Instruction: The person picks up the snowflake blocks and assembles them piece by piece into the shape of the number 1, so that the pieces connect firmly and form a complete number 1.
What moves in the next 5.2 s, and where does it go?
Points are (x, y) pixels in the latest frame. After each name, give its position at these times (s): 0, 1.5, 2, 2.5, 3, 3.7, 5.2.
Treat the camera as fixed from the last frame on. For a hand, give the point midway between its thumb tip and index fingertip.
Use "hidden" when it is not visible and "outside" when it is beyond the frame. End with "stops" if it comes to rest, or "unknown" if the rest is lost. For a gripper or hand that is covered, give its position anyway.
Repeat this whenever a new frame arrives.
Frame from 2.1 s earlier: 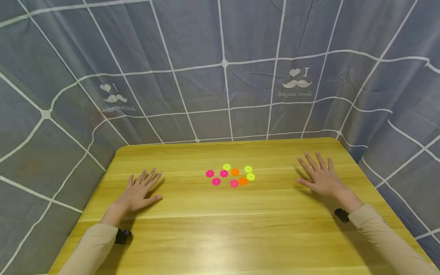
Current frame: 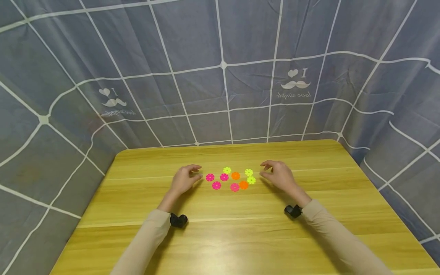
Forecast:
magenta snowflake block: (210, 177) (210, 176) (210, 176) (210, 175) (209, 174) (213, 170) (229, 171)
yellow snowflake block: (252, 180) (251, 178) (251, 178) (251, 178) (251, 177) (250, 170) (237, 165)
left hand: (199, 172) (209, 173) (210, 175) (209, 175) (209, 174) (210, 169) (226, 169)
right hand: (259, 170) (250, 179) (249, 180) (250, 179) (250, 178) (249, 169) (235, 163)

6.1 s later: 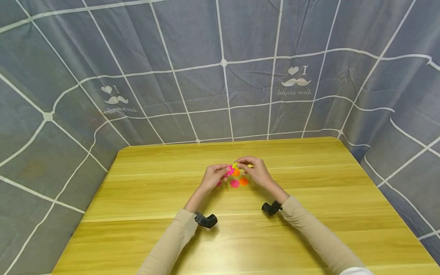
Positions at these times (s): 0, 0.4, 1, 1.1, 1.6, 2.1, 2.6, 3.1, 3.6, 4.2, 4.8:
magenta snowflake block: (230, 170) (229, 171) (230, 173) (231, 174) (231, 175) (232, 174) (228, 174) (223, 175) stops
yellow snowflake block: (236, 166) (234, 167) (235, 169) (235, 169) (236, 170) (236, 170) (235, 172) (228, 172) stops
right hand: (234, 164) (233, 166) (234, 169) (234, 169) (235, 170) (236, 168) (236, 169) (240, 171) (241, 177) (241, 182) (244, 178)

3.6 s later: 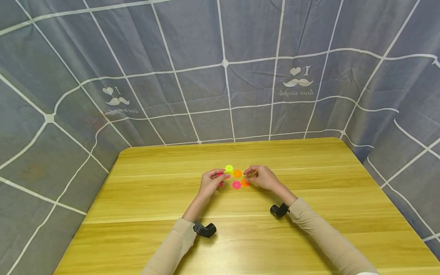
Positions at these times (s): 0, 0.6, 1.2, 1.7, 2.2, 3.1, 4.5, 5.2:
orange snowflake block: (245, 183) (246, 183) (246, 181) (246, 175) (245, 171) (240, 167) (239, 172) (238, 174)
left hand: (225, 174) (225, 174) (225, 175) (227, 175) (228, 178) (230, 177) (231, 181) (231, 181)
right hand: (243, 178) (243, 183) (245, 180) (244, 174) (243, 169) (237, 166) (238, 171) (237, 174)

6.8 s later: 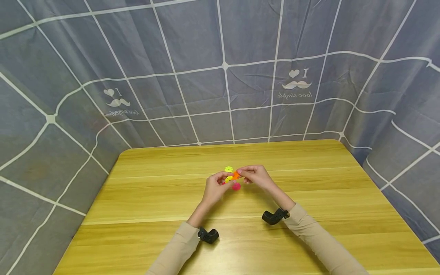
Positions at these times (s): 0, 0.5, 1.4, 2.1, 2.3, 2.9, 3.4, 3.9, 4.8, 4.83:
yellow snowflake block: (229, 180) (223, 177) (216, 178) (215, 178) (215, 178) (221, 183) (223, 182) (225, 182) stops
orange snowflake block: (236, 176) (228, 175) (223, 175) (222, 174) (222, 174) (223, 174) (226, 175) (228, 175) stops
pink snowflake block: (236, 186) (236, 186) (236, 186) (235, 186) (236, 186) (238, 181) (239, 175) (238, 169) stops
left hand: (232, 179) (227, 176) (222, 176) (221, 176) (221, 176) (221, 176) (223, 177) (225, 177) (229, 178) (229, 178)
right hand: (237, 172) (237, 173) (235, 184) (234, 187) (235, 187) (237, 181) (236, 173) (235, 168) stops

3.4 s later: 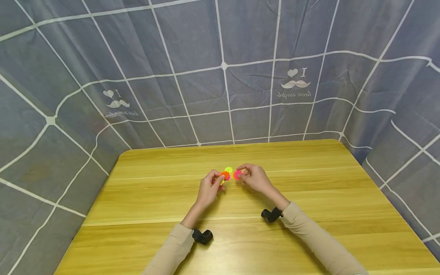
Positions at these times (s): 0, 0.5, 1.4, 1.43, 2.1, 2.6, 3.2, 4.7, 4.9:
orange snowflake block: (225, 175) (227, 176) (230, 176) (230, 176) (231, 176) (232, 176) (232, 176) (215, 176) (213, 176)
pink snowflake block: (238, 175) (238, 170) (236, 171) (236, 171) (236, 171) (237, 171) (236, 172) (221, 174) (218, 173)

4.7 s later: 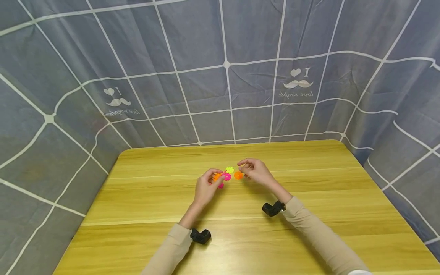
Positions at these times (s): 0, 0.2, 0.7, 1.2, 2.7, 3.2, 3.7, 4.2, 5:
yellow snowflake block: hidden hidden (250, 172) (251, 172) (250, 171) (244, 170) (238, 169) (236, 170) (236, 172)
right hand: (236, 168) (240, 167) (248, 169) (249, 170) (248, 170) (241, 168) (235, 167) (233, 167) (233, 170)

